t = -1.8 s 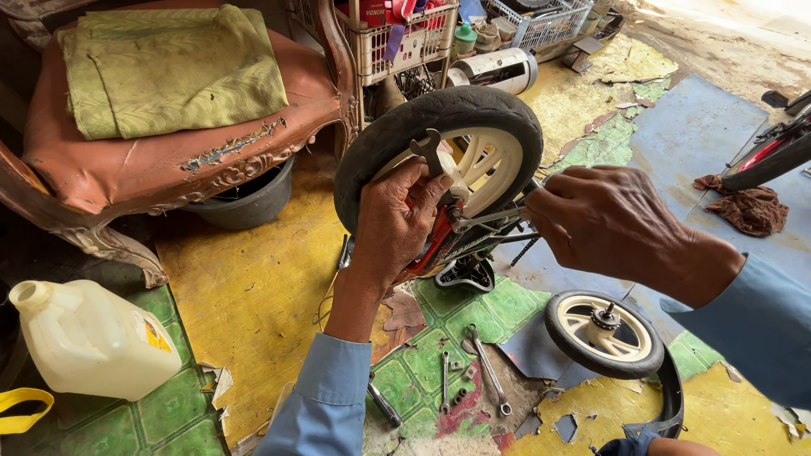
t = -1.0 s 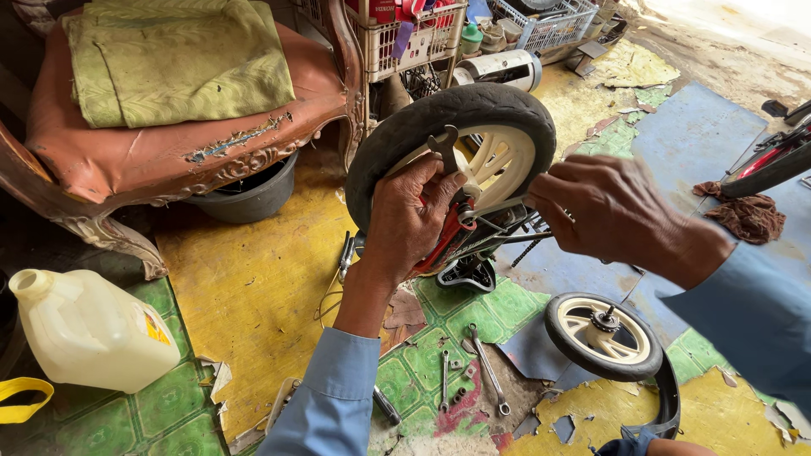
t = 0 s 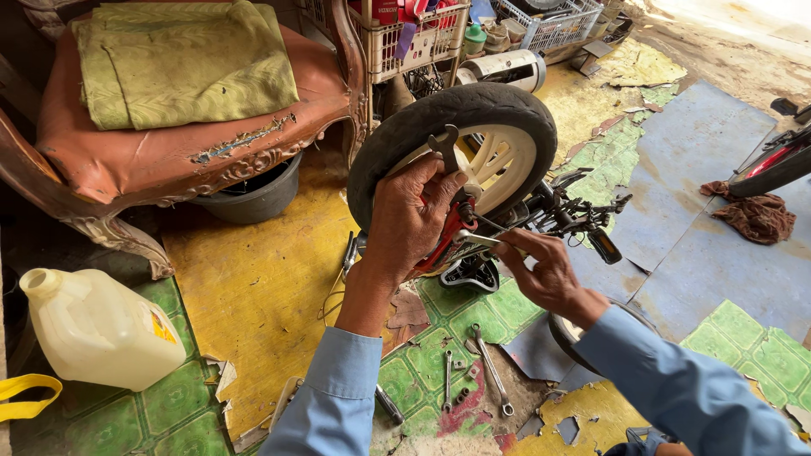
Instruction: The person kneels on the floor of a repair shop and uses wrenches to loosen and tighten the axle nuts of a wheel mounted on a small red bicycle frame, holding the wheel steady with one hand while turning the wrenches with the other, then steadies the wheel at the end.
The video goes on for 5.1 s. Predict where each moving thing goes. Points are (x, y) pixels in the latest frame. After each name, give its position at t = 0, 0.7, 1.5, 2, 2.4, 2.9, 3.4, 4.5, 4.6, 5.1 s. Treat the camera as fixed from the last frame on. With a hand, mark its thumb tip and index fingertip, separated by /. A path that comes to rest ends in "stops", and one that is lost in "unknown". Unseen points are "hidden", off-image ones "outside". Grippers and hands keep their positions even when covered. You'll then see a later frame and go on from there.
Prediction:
silver combination wrench: (494, 243) (509, 204) (503, 198) (498, 227) (493, 234) (500, 240) (512, 218) (516, 211) (514, 210) (500, 229)
right hand: (498, 248)/(496, 249) (538, 204)/(550, 203) (529, 181)/(530, 178) (511, 234)/(507, 239) (497, 240)/(493, 246) (508, 247)/(504, 244) (540, 220)/(542, 220) (538, 210)/(531, 203) (538, 209)/(534, 207) (505, 235)/(500, 241)

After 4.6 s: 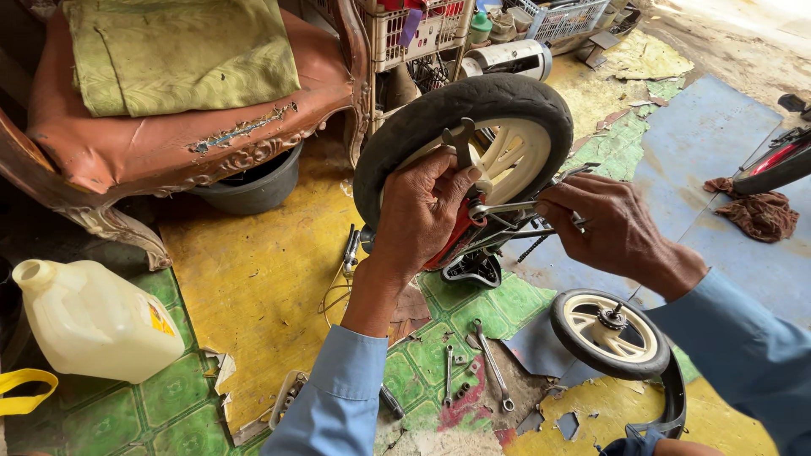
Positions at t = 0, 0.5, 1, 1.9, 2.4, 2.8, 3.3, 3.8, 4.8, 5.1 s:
silver combination wrench: (522, 206) (506, 225) (497, 228) (522, 221) (522, 202) (521, 208) (499, 226) (498, 240) (515, 195) (520, 199)
right hand: (547, 206)/(542, 203) (511, 231)/(505, 237) (502, 235)/(494, 245) (542, 228)/(541, 228) (549, 204)/(547, 197) (543, 211)/(540, 205) (505, 235)/(498, 249) (503, 244)/(496, 245) (555, 188)/(563, 188) (557, 195)/(548, 188)

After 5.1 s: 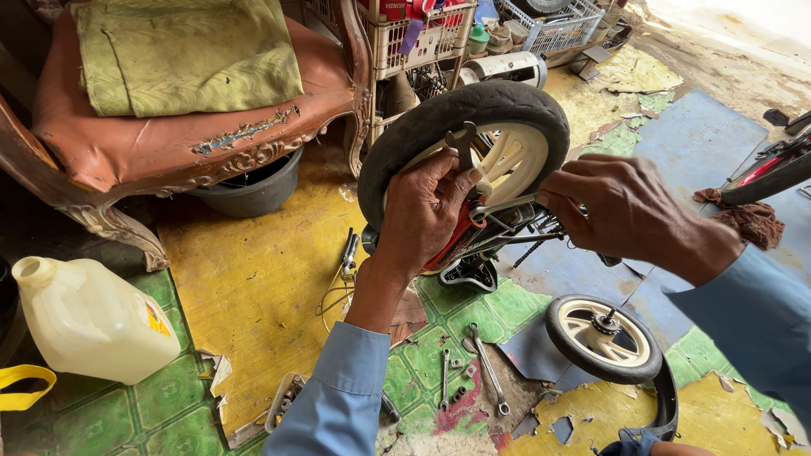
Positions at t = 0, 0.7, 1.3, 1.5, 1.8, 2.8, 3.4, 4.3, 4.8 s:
silver combination wrench: (517, 203) (495, 229) (500, 229) (509, 237) (522, 228) (514, 197) (516, 202) (497, 228) (511, 226)
right hand: (553, 199)/(544, 193) (503, 236)/(501, 247) (503, 234)/(495, 239) (515, 243)/(508, 242) (535, 237)/(535, 235) (548, 188)/(554, 188) (545, 195)/(547, 194) (504, 230)/(497, 235) (529, 234)/(526, 234)

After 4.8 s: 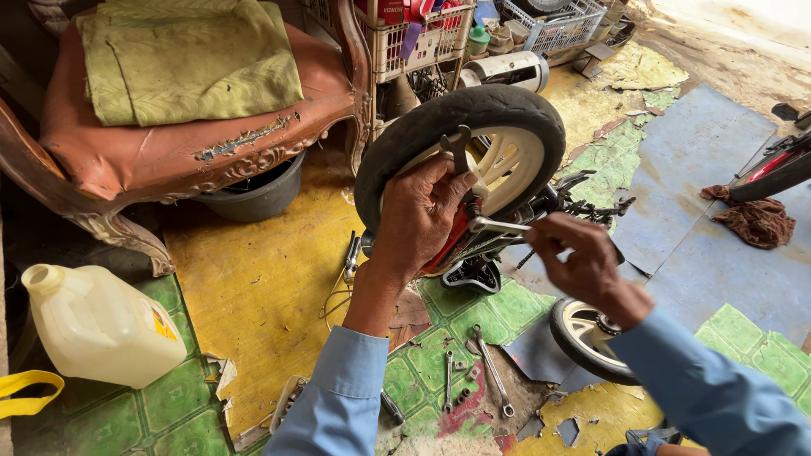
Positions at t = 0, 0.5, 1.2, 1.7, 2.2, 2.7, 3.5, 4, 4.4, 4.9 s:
dark open-ended wrench: (461, 166) (461, 165) (462, 166) (462, 167) (462, 166) (439, 165) (348, 156) (363, 157) (359, 159) (376, 172)
silver combination wrench: (512, 227) (519, 211) (515, 206) (518, 209) (504, 226) (565, 192) (587, 193) (578, 162) (599, 206) (553, 176)
left hand: (471, 179)/(468, 179) (473, 175)/(471, 177) (478, 174)/(475, 175) (483, 167)/(485, 177) (482, 168)/(478, 186) (460, 159)/(451, 168) (357, 134)/(363, 166) (373, 141)/(379, 134) (367, 141)/(376, 129) (378, 146)/(393, 125)
right hand: (530, 235)/(527, 235) (546, 211)/(546, 208) (534, 203)/(537, 199) (528, 204)/(528, 198) (509, 227)/(504, 236) (528, 193)/(545, 163) (561, 194)/(567, 171) (549, 165)/(554, 138) (571, 206)/(576, 182) (532, 178)/(544, 106)

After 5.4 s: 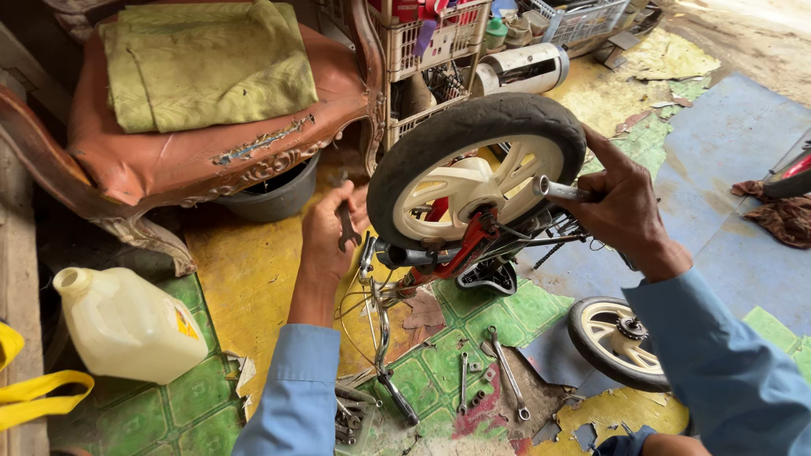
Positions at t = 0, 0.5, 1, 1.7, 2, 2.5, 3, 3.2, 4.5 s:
dark open-ended wrench: (345, 220) (363, 234) (363, 236) (365, 235) (365, 234) (362, 231) (364, 230) (366, 227) (382, 228)
silver combination wrench: (573, 193) (593, 175) (591, 180) (609, 232) (595, 241) (540, 263) (536, 253) (496, 264) (503, 289)
cream-spoked bicycle wheel with black tire: (475, 174) (477, 175) (477, 176) (477, 178) (474, 179) (467, 181) (475, 176) (475, 176) (500, 199)
small red bicycle frame: (484, 246) (485, 248) (486, 249) (485, 247) (485, 247) (483, 247) (485, 247) (486, 247) (506, 260)
left hand: (348, 163)/(351, 187) (377, 199)/(384, 211) (373, 202)/(380, 216) (377, 202)/(380, 217) (375, 201)/(380, 214) (375, 194)/(377, 208) (369, 193)/(381, 197) (375, 189)/(386, 200) (400, 202)/(391, 227)
right hand: (552, 195)/(572, 125) (569, 173)/(573, 112) (569, 179)/(581, 128) (585, 229)/(596, 193) (572, 237)/(582, 206) (521, 262)/(523, 245) (518, 252)/(512, 246) (483, 266)/(489, 242) (489, 278)/(497, 273)

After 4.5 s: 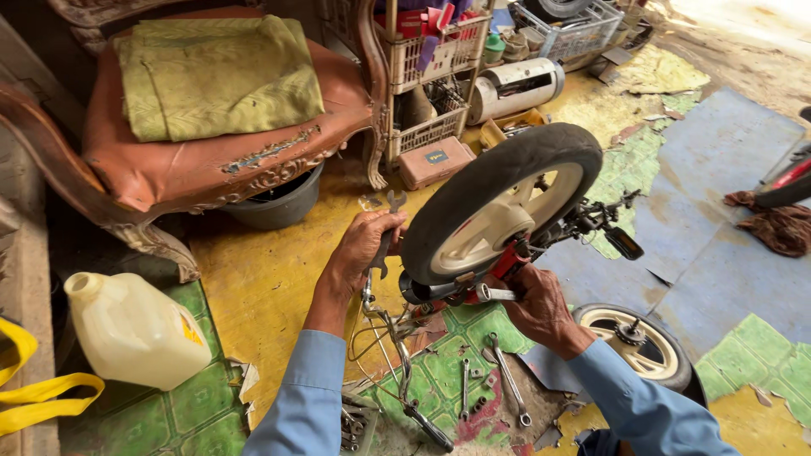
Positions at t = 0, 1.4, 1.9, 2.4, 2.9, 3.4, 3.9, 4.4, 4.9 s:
dark open-ended wrench: (387, 234) (397, 190) (378, 183) (489, 262) (502, 254) (630, 174) (611, 187) (573, 211) (538, 227)
silver combination wrench: (504, 295) (495, 293) (522, 273) (544, 268) (526, 294) (658, 199) (629, 198) (563, 224) (487, 219)
left hand: (404, 209)/(395, 234) (461, 213)/(437, 187) (418, 172)/(417, 178) (498, 228)/(552, 212) (535, 265)/(550, 229) (443, 242)/(419, 199) (437, 238)/(414, 193) (536, 256)/(491, 208) (505, 212)/(507, 223)
right hand: (490, 283)/(498, 279) (500, 254)/(511, 258) (502, 281)/(512, 274) (560, 296)/(534, 302) (544, 289)/(516, 285) (648, 213)/(630, 203) (625, 209)/(606, 206) (564, 254)/(550, 233) (529, 263)/(518, 240)

